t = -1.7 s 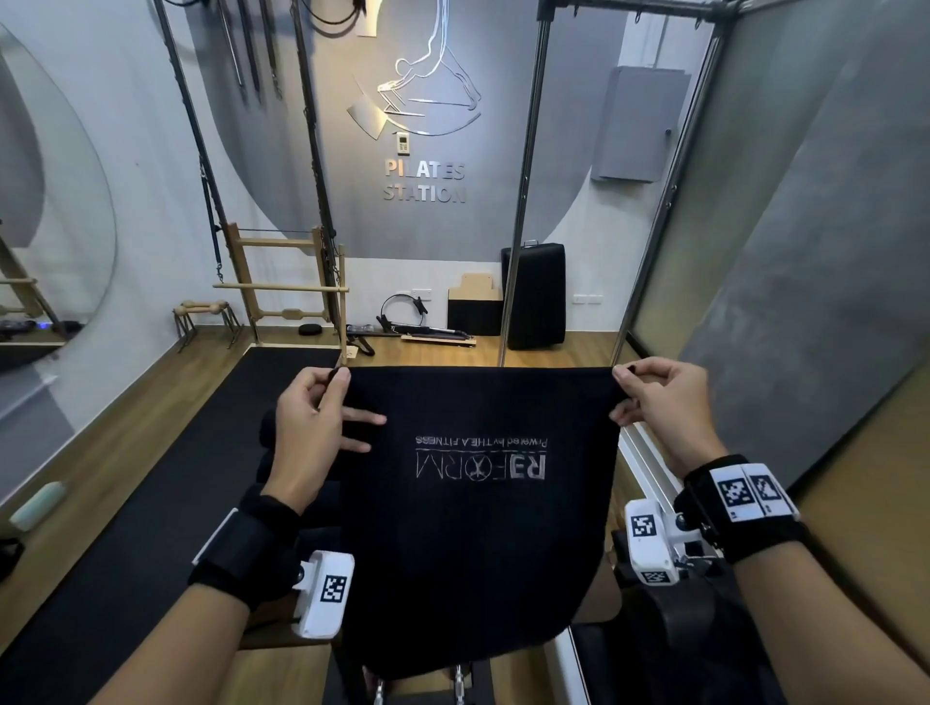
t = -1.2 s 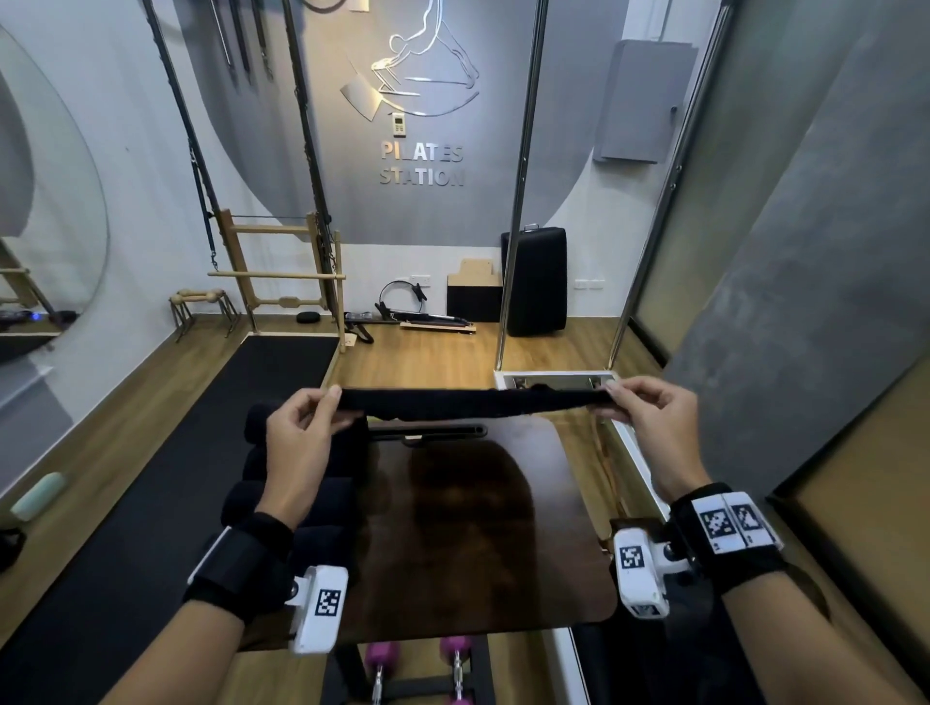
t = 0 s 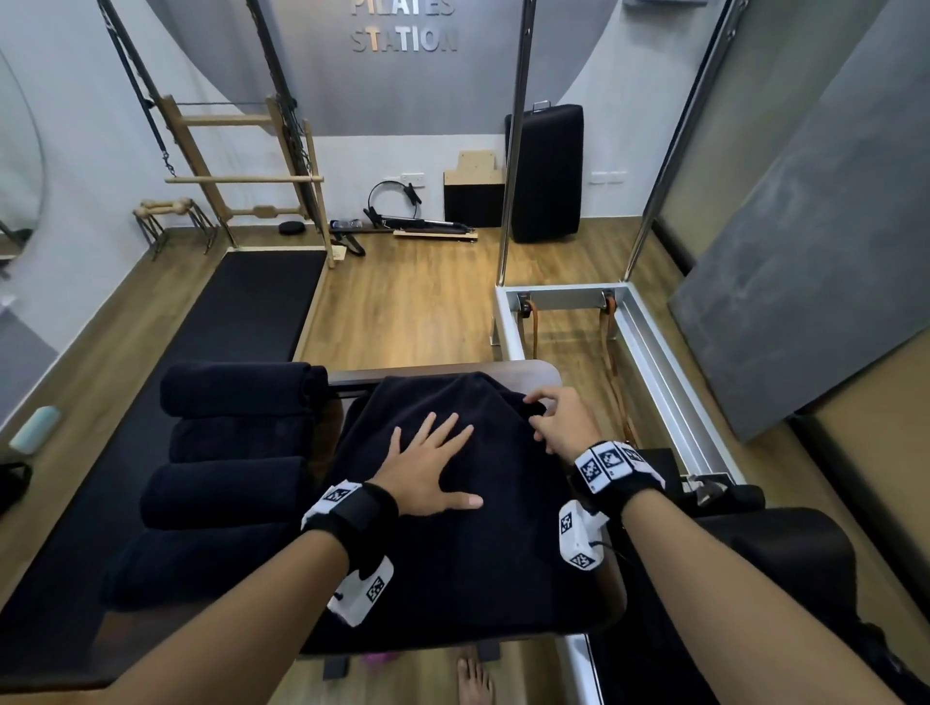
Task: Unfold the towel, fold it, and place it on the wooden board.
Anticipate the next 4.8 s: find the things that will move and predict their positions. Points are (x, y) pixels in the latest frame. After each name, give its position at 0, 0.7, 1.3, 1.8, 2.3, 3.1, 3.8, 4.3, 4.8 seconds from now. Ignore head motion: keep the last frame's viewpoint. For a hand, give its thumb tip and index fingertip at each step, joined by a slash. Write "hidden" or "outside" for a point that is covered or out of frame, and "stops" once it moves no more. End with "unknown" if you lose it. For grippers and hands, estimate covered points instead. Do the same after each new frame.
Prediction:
dark navy towel with white logo: (462, 501) (462, 507) (456, 503) (440, 509) (441, 523) (436, 490) (437, 435) (434, 489) (434, 423)
left hand: (479, 506)/(470, 427) (483, 516)/(473, 430) (481, 508)/(468, 438) (428, 624)/(416, 537) (308, 652)/(350, 595) (181, 313)/(172, 332) (173, 321)/(171, 331) (223, 317)/(223, 323) (257, 449)/(264, 448)
right hand: (539, 420)/(525, 406) (520, 386)/(539, 400) (538, 406)/(545, 409) (519, 569)/(518, 533) (574, 627)/(531, 595) (684, 294)/(690, 302) (677, 295)/(690, 299) (658, 304)/(660, 302) (627, 438)/(622, 439)

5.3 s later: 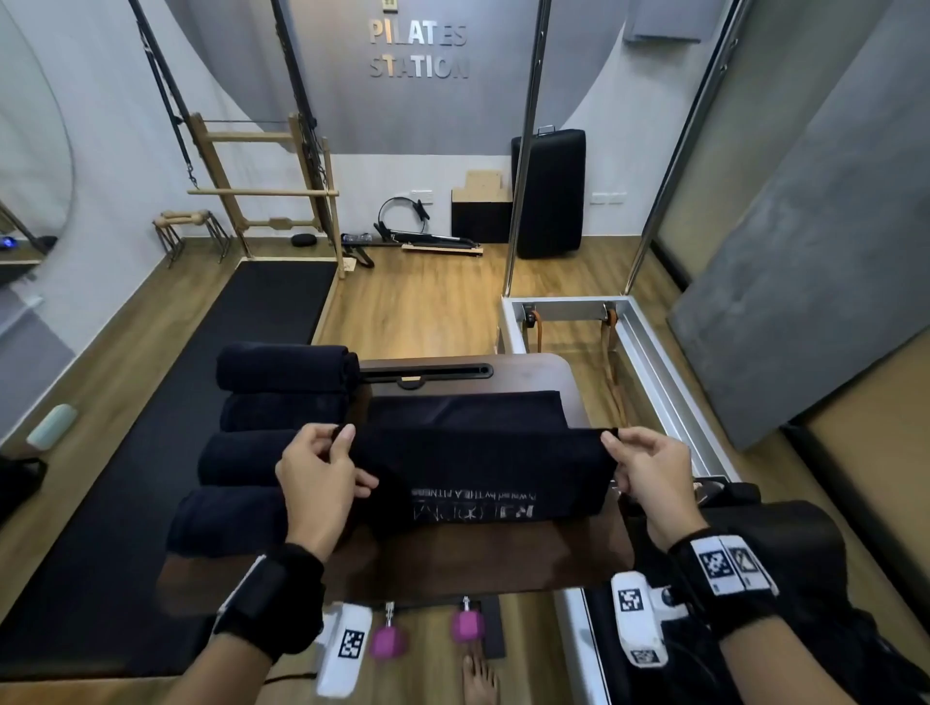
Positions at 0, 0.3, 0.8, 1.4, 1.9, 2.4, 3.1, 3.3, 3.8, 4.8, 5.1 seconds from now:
dark navy towel with white logo: (480, 462) (475, 437) (474, 441) (476, 444) (480, 466) (481, 459) (479, 456) (482, 456) (480, 449) (482, 439) (484, 439)
left hand: (346, 429)/(346, 434) (362, 382)/(360, 387) (463, 429)/(465, 437) (469, 456)/(470, 459) (459, 565)/(452, 506) (430, 540)/(436, 540) (437, 514)/(441, 506) (462, 529)/(446, 520) (448, 493)/(430, 522) (450, 479)/(451, 492) (463, 474)/(456, 468)
right hand: (606, 438)/(613, 440) (574, 383)/(579, 386) (544, 401)/(536, 399) (544, 500)/(536, 508) (519, 578)/(504, 556) (523, 538)/(514, 531) (515, 526)/(508, 535) (527, 525)/(518, 535) (497, 544)/(511, 524) (500, 494)/(506, 462) (513, 491)/(501, 473)

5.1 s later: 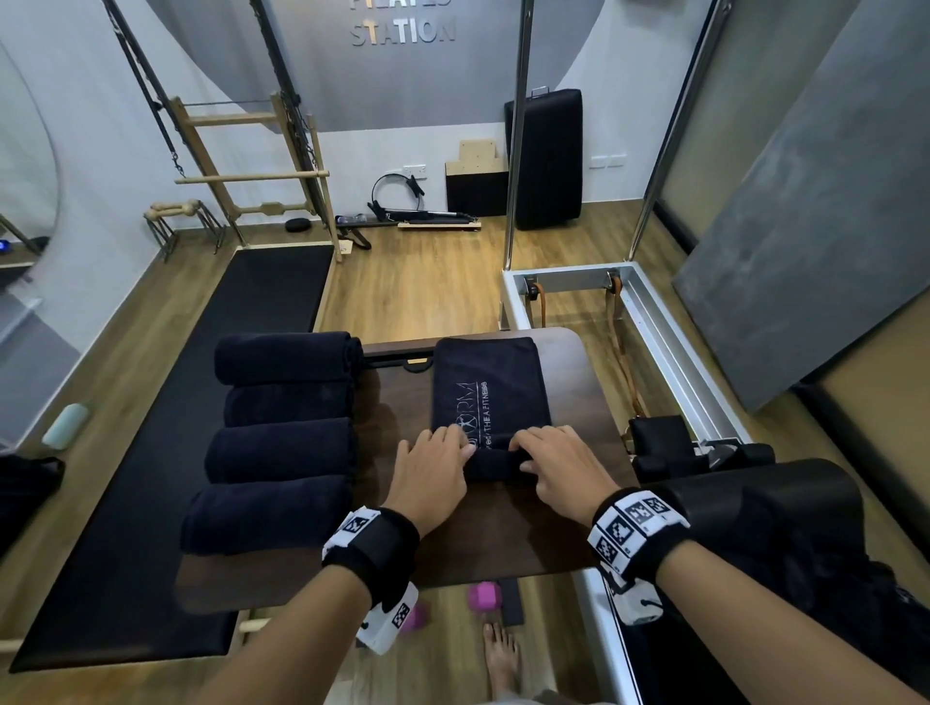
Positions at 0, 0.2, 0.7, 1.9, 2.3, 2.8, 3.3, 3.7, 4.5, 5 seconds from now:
dark navy towel with white logo: (491, 413) (492, 412) (489, 406) (495, 375) (501, 364) (501, 355) (509, 347) (440, 328) (272, 392) (276, 395)
left hand: (471, 450)/(465, 444) (476, 471)/(458, 444) (449, 441)/(454, 431) (464, 370)/(447, 351) (468, 339)/(456, 360) (471, 318)/(444, 358) (473, 316)/(450, 337) (390, 289)/(376, 299) (199, 362)/(204, 380) (202, 388)/(235, 392)
right hand: (524, 464)/(510, 446) (531, 451)/(514, 440) (512, 464)/(506, 427) (524, 359)/(528, 354) (521, 366)/(531, 345) (527, 329)/(546, 359) (550, 331)/(555, 342) (486, 325)/(502, 306) (310, 370)/(336, 365) (316, 374)/(309, 383)

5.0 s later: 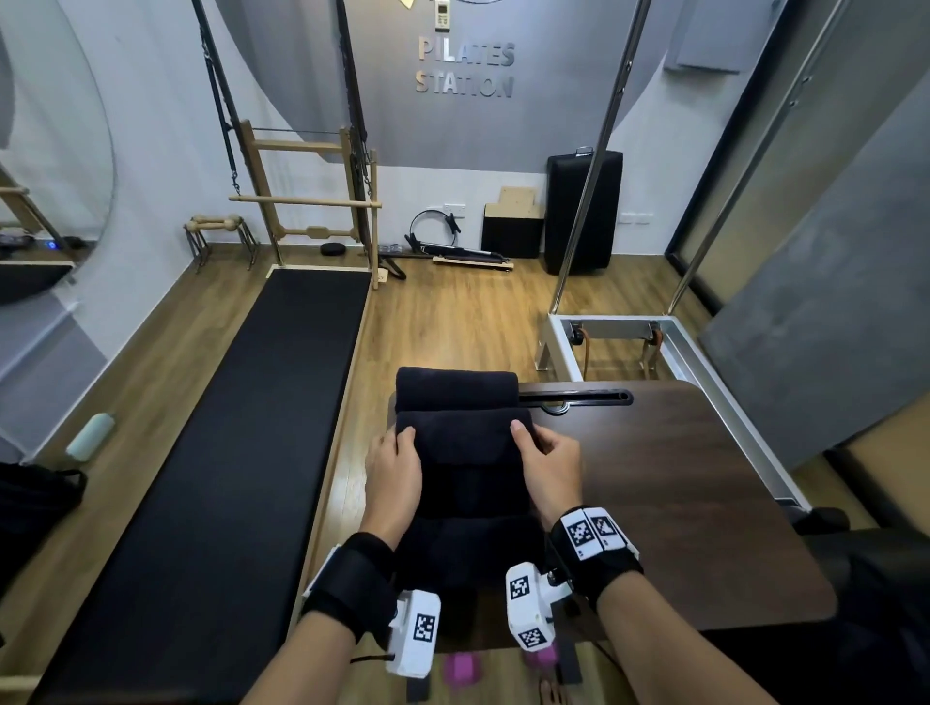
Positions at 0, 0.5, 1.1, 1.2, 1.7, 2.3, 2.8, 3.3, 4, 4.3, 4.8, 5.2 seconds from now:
dark navy towel with white logo: hidden (916, 661) (916, 661) (916, 661) (916, 661) (920, 649) outside outside (802, 690) outside outside outside
left hand: (406, 427)/(421, 431) (451, 402)/(446, 405) (870, 559)/(856, 556) (921, 588)/(903, 583) outside outside outside outside outside (924, 649)/outside outside (740, 653)/(794, 637)
right hand: (515, 422)/(507, 430) (558, 436)/(560, 438) (856, 569)/(830, 573) (909, 598)/(880, 599) outside outside outside outside outside outside outside outside

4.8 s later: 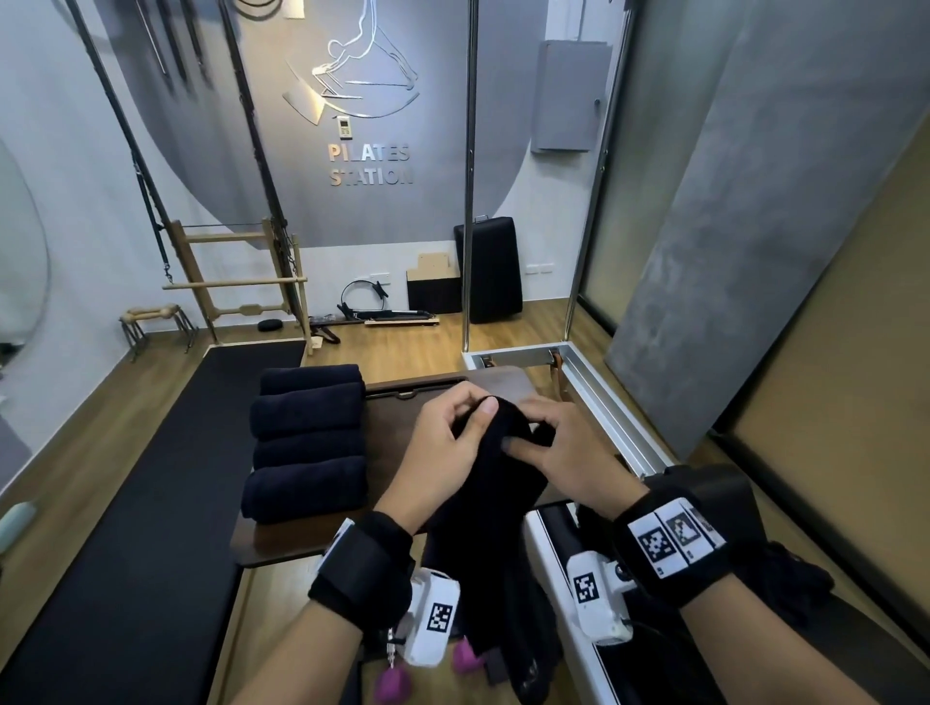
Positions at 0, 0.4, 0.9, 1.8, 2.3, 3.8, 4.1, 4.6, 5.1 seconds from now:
dark navy towel with white logo: (487, 516) (492, 509) (491, 522) (483, 502) (477, 438) (467, 444) (477, 460) (475, 459) (466, 455)
left hand: (488, 401)/(496, 413) (420, 464)/(444, 445) (402, 442)/(416, 439) (334, 387)/(342, 389) (377, 345)/(385, 358) (435, 439)/(437, 445) (422, 492)/(420, 496) (422, 479)/(420, 484) (431, 380)/(431, 381)
right hand: (504, 437)/(497, 414) (555, 407)/(534, 401) (580, 401)/(573, 404) (604, 359)/(606, 357) (556, 333)/(556, 339) (504, 417)/(498, 421) (534, 466)/(538, 471) (541, 466)/(544, 469) (466, 376)/(467, 379)

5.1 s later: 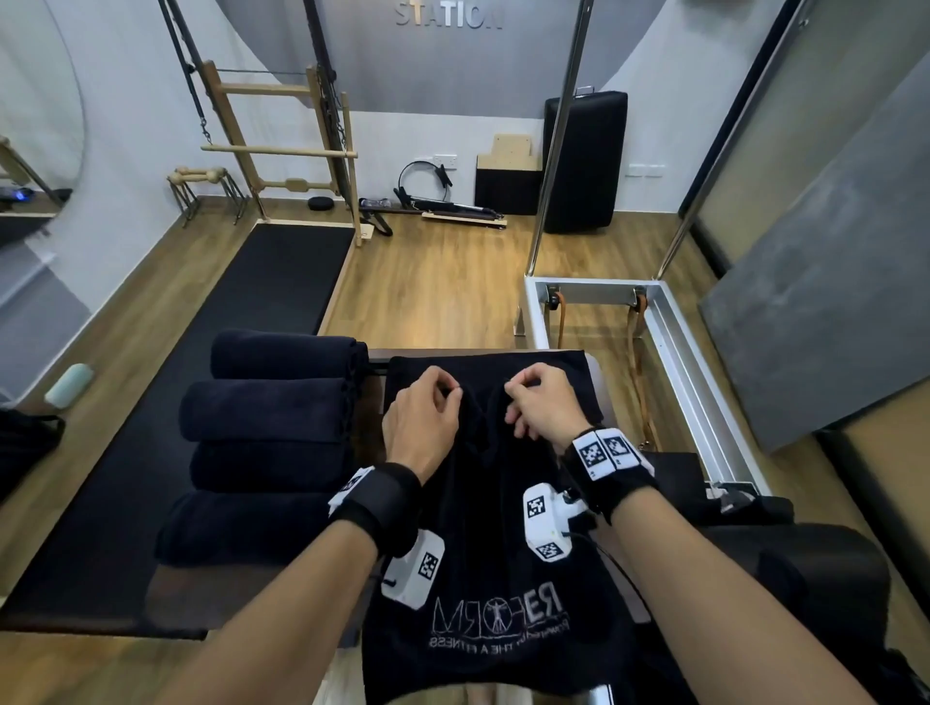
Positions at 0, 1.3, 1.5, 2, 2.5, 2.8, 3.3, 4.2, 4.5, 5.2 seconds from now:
dark navy towel with white logo: (488, 516) (491, 491) (491, 493) (493, 501) (495, 482) (515, 452) (502, 422) (516, 417) (518, 404) (542, 490)
left hand: (456, 389)/(455, 392) (408, 514)/(392, 484) (437, 573)/(426, 542) (412, 635)/(417, 598) (396, 531)/(404, 530) (390, 412)/(397, 409) (404, 355)/(402, 357) (408, 337)/(409, 317) (392, 332)/(379, 320) (295, 317)/(303, 299)
right hand: (512, 383)/(513, 388) (597, 499)/(614, 474) (578, 549)/(581, 533) (558, 621)/(567, 570) (615, 570)/(609, 561) (635, 420)/(638, 421) (574, 349)/(577, 348) (615, 355)/(611, 345) (676, 335)/(683, 332) (840, 323)/(845, 315)

